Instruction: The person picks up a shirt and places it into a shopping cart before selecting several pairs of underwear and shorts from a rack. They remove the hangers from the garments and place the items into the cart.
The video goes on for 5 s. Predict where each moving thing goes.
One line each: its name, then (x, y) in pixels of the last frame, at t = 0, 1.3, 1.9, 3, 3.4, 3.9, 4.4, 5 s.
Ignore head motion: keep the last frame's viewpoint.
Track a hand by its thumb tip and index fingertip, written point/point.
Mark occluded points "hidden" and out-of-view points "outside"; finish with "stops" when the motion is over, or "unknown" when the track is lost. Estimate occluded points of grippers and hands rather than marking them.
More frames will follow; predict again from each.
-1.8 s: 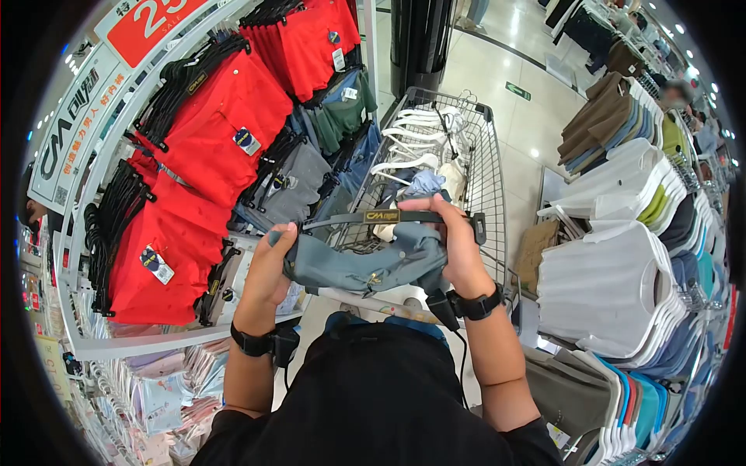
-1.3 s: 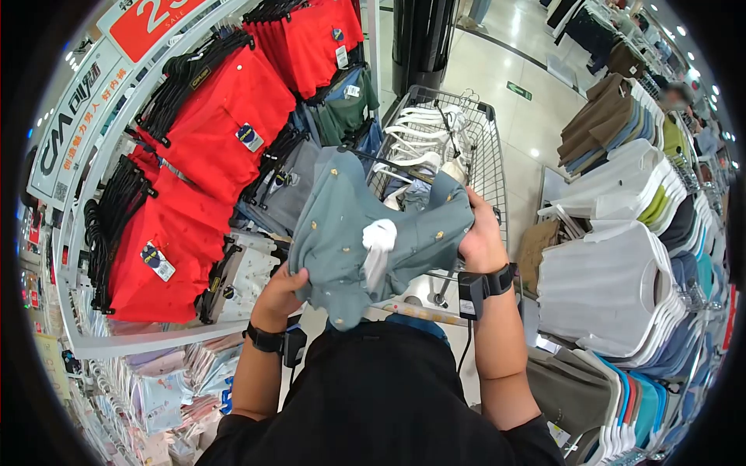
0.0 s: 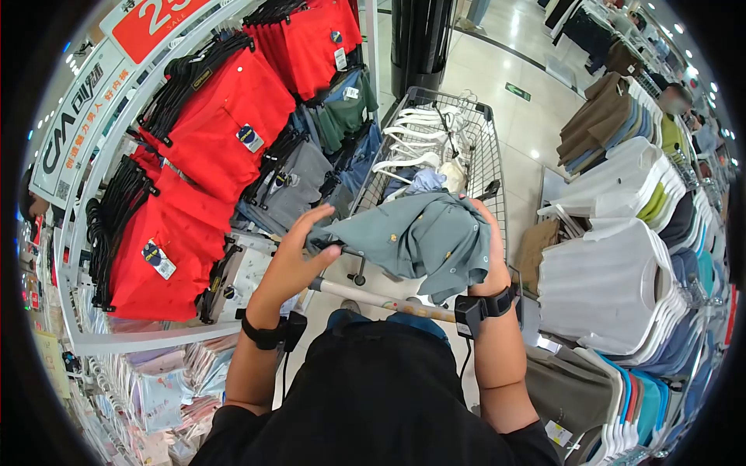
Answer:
grey-green patterned underwear: (410, 236) (391, 232) (372, 277) (362, 269) (369, 257) (370, 262) (342, 269) (323, 275)
black clip hanger: (356, 252) hidden (377, 310) (367, 300) (363, 296) (365, 292) (367, 287) (351, 288)
left hand: (338, 252)/(330, 213) (301, 243)/(300, 241) (352, 300)/(358, 284) (348, 286)/(346, 281) (326, 269)/(326, 267) (365, 282)/(364, 274) (322, 261)/(326, 258) (289, 271)/(297, 268)
right hand: (473, 199)/(456, 198) (489, 218)/(467, 211) (377, 280)/(381, 254) (349, 279)/(359, 273) (404, 253)/(412, 260) (369, 288)/(374, 284) (396, 273)/(405, 243) (370, 281)/(376, 272)

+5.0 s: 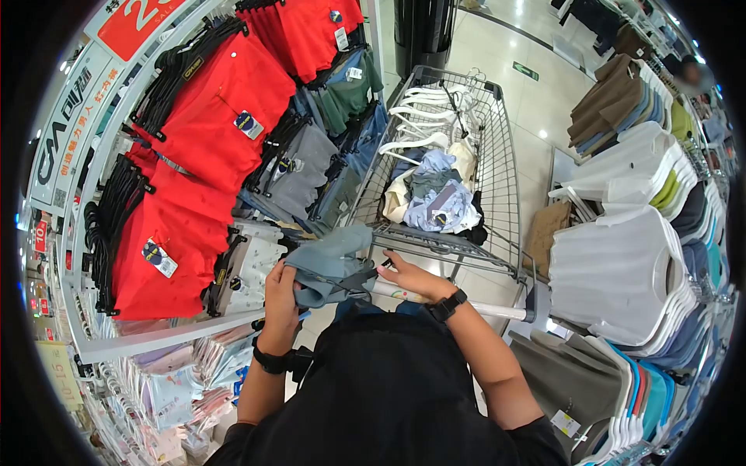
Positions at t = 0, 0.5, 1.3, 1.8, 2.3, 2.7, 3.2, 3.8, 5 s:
grey-green patterned underwear: (330, 266) (321, 286) (302, 282) (320, 320) (320, 318) (338, 313) (315, 289) (289, 267) (364, 299)
black clip hanger: (359, 278) (369, 278) (387, 295) (380, 290) (374, 275) (351, 254) (394, 280) (422, 297) (488, 277)
left hand: (293, 263)/(301, 260) (290, 297)/(292, 302) (264, 273)/(280, 259) (285, 314)/(299, 318) (288, 309)/(279, 292) (297, 326)/(294, 310) (264, 270)/(259, 263) (202, 257)/(206, 255) (324, 287)/(320, 294)
right hand: (379, 270)/(385, 259) (402, 247)/(406, 243) (404, 299)/(402, 271) (397, 298)/(388, 272) (389, 274)/(379, 252) (360, 253)/(357, 239) (427, 286)/(406, 241) (556, 427)/(550, 404) (592, 387)/(596, 363)

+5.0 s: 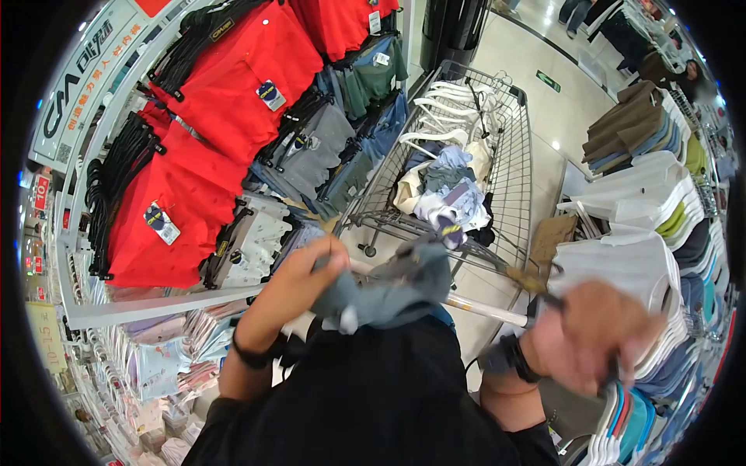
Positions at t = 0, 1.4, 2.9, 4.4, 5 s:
grey-green patterned underwear: (385, 289) (408, 300) (507, 299) (230, 185) (344, 229)
black clip hanger: (525, 280) (418, 278) (442, 280) (215, 158) (341, 212)
metal shopping cart: (452, 177) (452, 177) (452, 177) (429, 175) (418, 162)
left hand: (344, 272)/(338, 278) (391, 386)/(399, 320) (321, 244)/(318, 227) (191, 223)/(194, 218) (317, 228)/(317, 231)
right hand: (610, 394)/(615, 372) (444, 278)/(412, 268) (599, 264)/(594, 282) (428, 287)/(434, 277) (433, 278)/(436, 279)

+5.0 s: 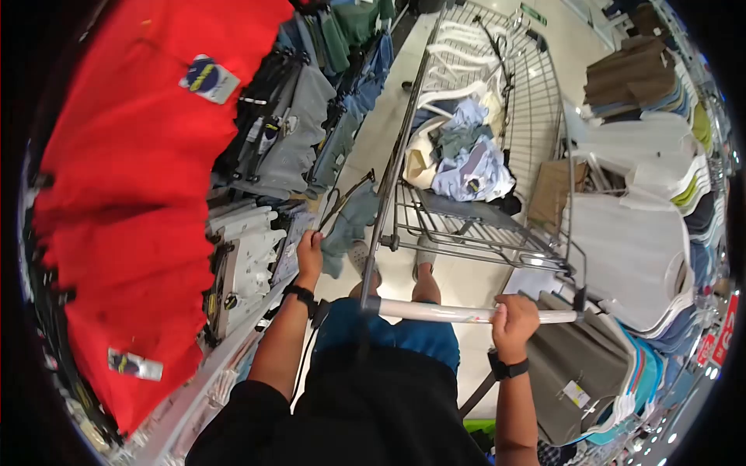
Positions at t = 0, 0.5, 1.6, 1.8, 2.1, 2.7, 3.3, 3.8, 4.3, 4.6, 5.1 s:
grey-green patterned underwear: (350, 224) (337, 160) (319, 152) (324, 159) (343, 170) (330, 163) (339, 161) hidden hidden hidden hidden
black clip hanger: (342, 203) (318, 143) (290, 133) (307, 141) (324, 159) (314, 148) (324, 144) hidden hidden hidden hidden
metal shopping cart: (478, 157) (471, 172) (465, 187) (463, 187) (466, 184) (464, 185) (466, 183) (508, 166) (545, 173) (549, 176) (545, 180)
left hand: (318, 234)/(318, 235) (304, 172)/(303, 177) (276, 161)/(281, 164) (290, 170)/(293, 174) (306, 185)/(307, 188) (299, 179)/(303, 183) (310, 176)/(311, 182) (338, 208)/(344, 205) (345, 237)/(355, 210) (336, 236)/(350, 205) (339, 234)/(349, 201)
right hand: (500, 306)/(500, 303) (507, 303)/(507, 305) (510, 297)/(507, 300) (509, 298)/(508, 301) (510, 300)/(508, 301) (510, 302)/(507, 302) (509, 304)/(507, 304) (504, 304)/(510, 312) (521, 325)/(527, 312) (553, 318)/(553, 317) (553, 312)/(547, 321)

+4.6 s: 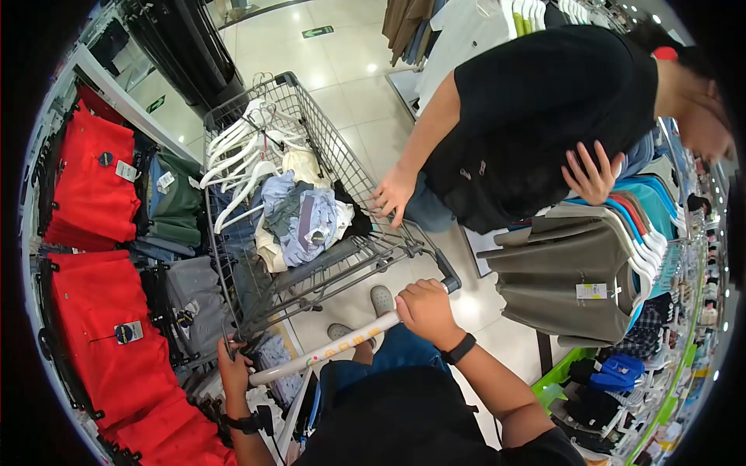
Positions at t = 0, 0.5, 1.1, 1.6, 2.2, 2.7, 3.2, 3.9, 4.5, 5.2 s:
metal shopping cart: (309, 210) (309, 215) (275, 234) (251, 281) (278, 322) (309, 351) (308, 361) (325, 356) (314, 329) (338, 348)
left hand: (238, 357)/(231, 336) (236, 356)/(227, 335) (240, 357)/(232, 340) (255, 380)/(234, 391) (355, 414)/(355, 413) (412, 420)/(413, 420) (438, 412)/(438, 412) (464, 405)/(464, 404) (507, 343)/(507, 340) (509, 362)/(512, 365)
right hand: (401, 300)/(404, 298) (397, 296)/(405, 303) (396, 297)/(410, 303) (368, 349)/(365, 337) (368, 348)/(374, 340) (364, 355)/(371, 345) (357, 369)/(364, 361) (349, 381)/(352, 368) (332, 368)/(329, 352) (354, 386)/(348, 369)

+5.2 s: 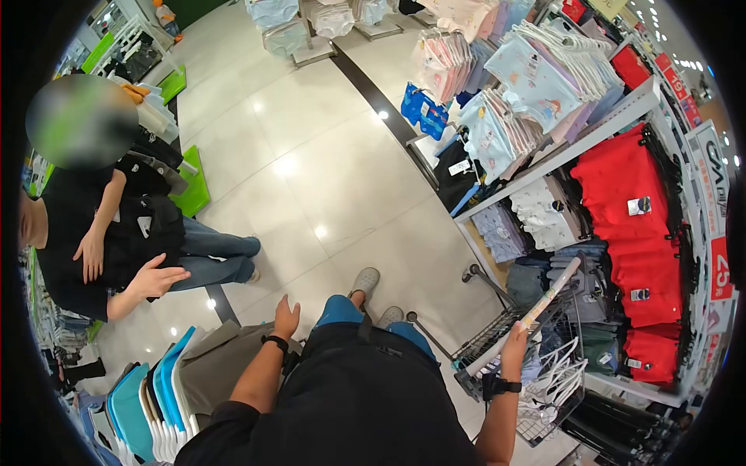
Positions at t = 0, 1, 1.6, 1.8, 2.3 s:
metal shopping cart: (542, 367) (546, 355) (540, 350) (531, 346) (502, 357)
left hand: (297, 305)/(287, 295) (298, 308)/(291, 310) (311, 270)/(308, 270) (296, 273)/(291, 273) (308, 275)/(304, 277)
right hand: (518, 323)/(515, 328) (485, 355)/(482, 358) (485, 359)/(479, 361) (477, 368)/(469, 367) (481, 351)/(500, 346)

